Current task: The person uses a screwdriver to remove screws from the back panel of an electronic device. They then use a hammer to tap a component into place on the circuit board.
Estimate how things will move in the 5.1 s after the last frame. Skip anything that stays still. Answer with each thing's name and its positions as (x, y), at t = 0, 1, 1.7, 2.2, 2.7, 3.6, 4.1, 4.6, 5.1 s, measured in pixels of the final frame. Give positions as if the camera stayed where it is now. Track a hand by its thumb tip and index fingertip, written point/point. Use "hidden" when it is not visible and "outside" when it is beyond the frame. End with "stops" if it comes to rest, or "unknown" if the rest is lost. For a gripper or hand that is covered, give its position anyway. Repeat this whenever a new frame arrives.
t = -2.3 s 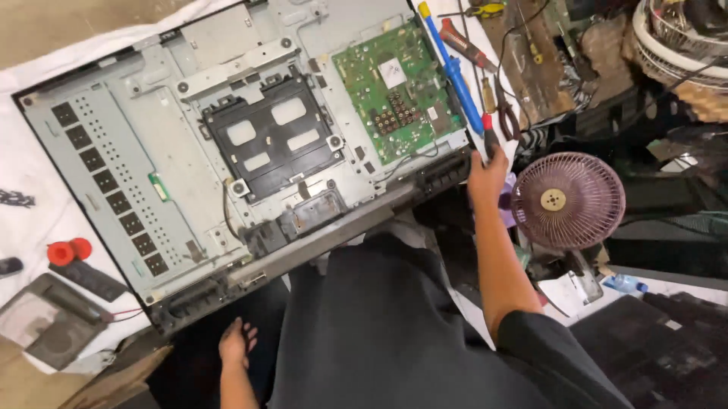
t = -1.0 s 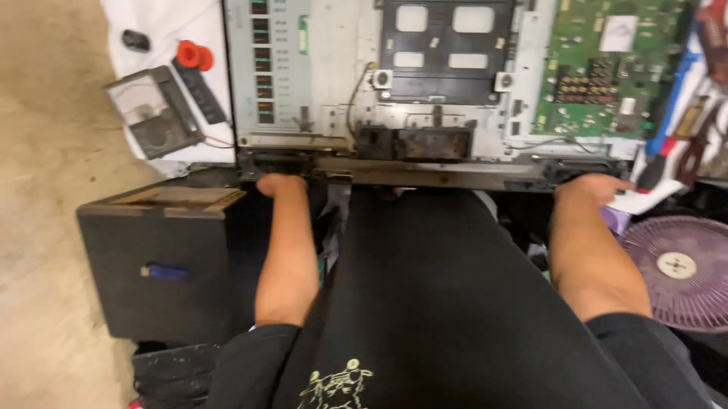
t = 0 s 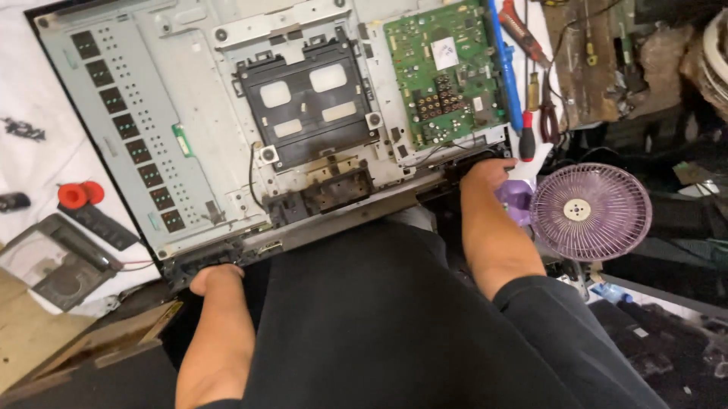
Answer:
flat-screen TV with open back: (284, 114) (275, 107) (278, 108) (280, 105) (281, 104) (273, 101) (286, 107) stops
left hand: (231, 277)/(224, 286) (200, 292)/(206, 282) (208, 290)/(210, 286) (229, 274)/(227, 282) (232, 277)/(228, 286) (199, 288)/(209, 287) (228, 296)/(240, 290) (320, 324)/(328, 327) (326, 352)/(324, 353)
right hand: (501, 162)/(513, 166) (470, 113)/(493, 97) (501, 134)/(516, 138) (500, 133)/(516, 138) (500, 132)/(515, 138) (501, 138)/(515, 138) (540, 129)/(544, 116) (550, 44)/(562, 28) (545, 13)/outside

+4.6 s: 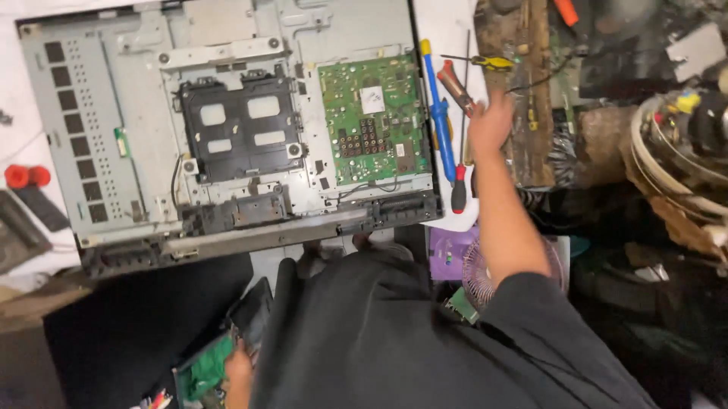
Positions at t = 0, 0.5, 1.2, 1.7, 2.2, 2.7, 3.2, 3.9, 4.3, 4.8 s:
small yellow-handled screwdriver: (487, 61) (481, 67) (334, 59) (330, 57) (313, 62) hidden hidden hidden hidden hidden
left hand: (239, 339)/(249, 345) (231, 368)/(232, 369) (263, 107)/(264, 81) (291, 97)/(313, 59) (297, 72)/(313, 49) (284, 57)/(290, 37) (239, 74)/(247, 60) (336, 71)/(324, 79) (319, 69)/(313, 73) (323, 68)/(321, 73)
right hand: (480, 103)/(490, 89) (483, 74)/(499, 56) (321, 59)/(331, 53) (318, 55)/(325, 50) (314, 46)/(337, 52) (309, 55)/(327, 64) (312, 65)/(324, 62) (295, 33)/(327, 27) (279, 47)/(303, 23) (331, 38)/(327, 38)

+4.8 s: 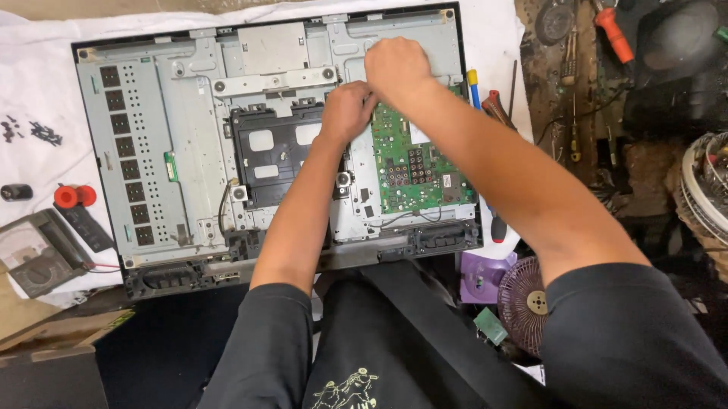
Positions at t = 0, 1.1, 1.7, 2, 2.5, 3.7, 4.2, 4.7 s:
small yellow-handled screwdriver: hidden hidden hidden hidden hidden (407, 70) (430, 85) hidden
right hand: (391, 71)/(386, 71) (355, 65)/(383, 70) (358, 71)/(383, 72) (371, 90)/(364, 70) (380, 85)/(368, 62) (409, 73)/(408, 61) (430, 87)/(432, 79) (422, 75)/(437, 87)

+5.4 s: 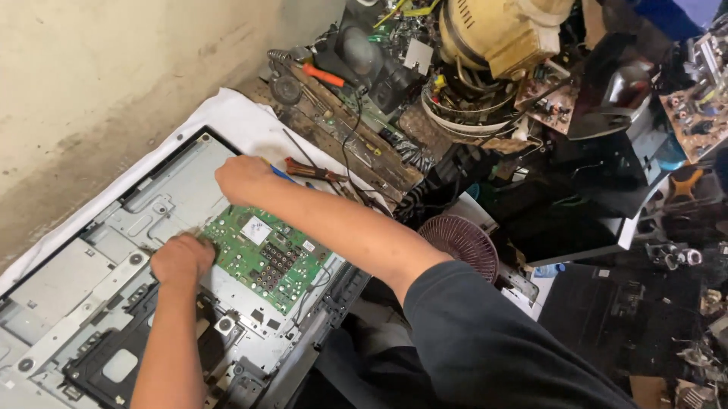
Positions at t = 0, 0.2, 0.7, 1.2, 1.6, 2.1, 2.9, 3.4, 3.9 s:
left hand: (203, 242)/(188, 255) (200, 238)/(189, 254) (195, 240)/(183, 253) (192, 253)/(189, 261) (208, 293)/(208, 303) (167, 348)/(171, 344) outside outside outside
right hand: (231, 187)/(234, 188) (225, 185)/(232, 195) (228, 186)/(231, 199) (228, 195)/(230, 200) (227, 203)/(246, 204) (211, 225)/(214, 215) (246, 205)/(223, 207) (237, 226)/(223, 216) (224, 208)/(235, 204)

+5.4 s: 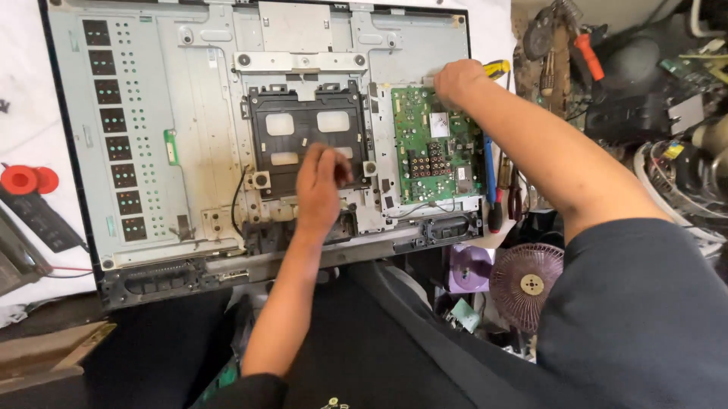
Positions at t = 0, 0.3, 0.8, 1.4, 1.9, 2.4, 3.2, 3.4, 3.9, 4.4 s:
small yellow-handled screwdriver: (490, 70) (464, 91) (485, 84) (472, 76) (454, 77) hidden hidden hidden hidden hidden
left hand: (331, 152)/(342, 162) (415, 125)/(421, 136) (425, 85)/(439, 86) (425, 96)/(439, 86) (454, 85)/(453, 84) (448, 83)/(440, 93) (444, 89)/(440, 89) (441, 90)/(441, 92) (438, 91)/(434, 94) (433, 93)/(428, 98)
right hand: (461, 99)/(457, 91) (478, 98)/(474, 83) (486, 84)/(500, 67) (483, 71)/(489, 57) (479, 79)/(472, 66) (462, 79)/(454, 64) (465, 62)/(466, 62) (473, 85)/(460, 73) (480, 81)/(464, 63) (463, 71)/(461, 73)

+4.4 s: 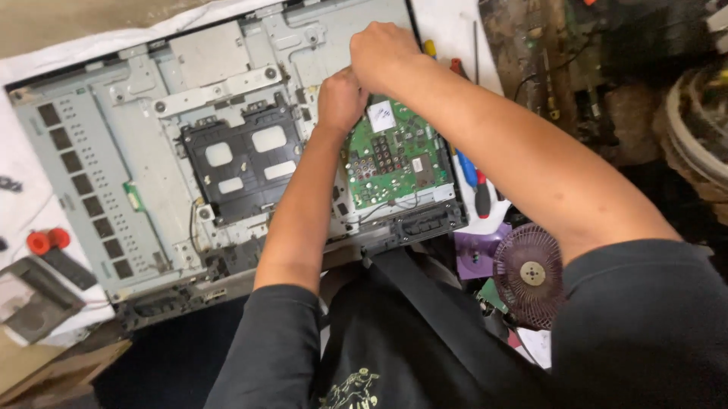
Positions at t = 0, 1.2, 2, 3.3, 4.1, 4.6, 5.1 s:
long screwdriver with red and black handle: (481, 174) (481, 174) (481, 174) (623, 177) outside outside outside
left hand: (358, 84)/(354, 92) (367, 83)/(358, 86) (355, 85)/(352, 84) (366, 86)/(381, 89) (381, 80)/(409, 62) (381, 82)/(409, 64) (391, 46)/(388, 20)
right hand: (357, 63)/(364, 63) (377, 49)/(363, 36) (495, 114)/(503, 98) (719, 207)/(668, 178) outside outside outside

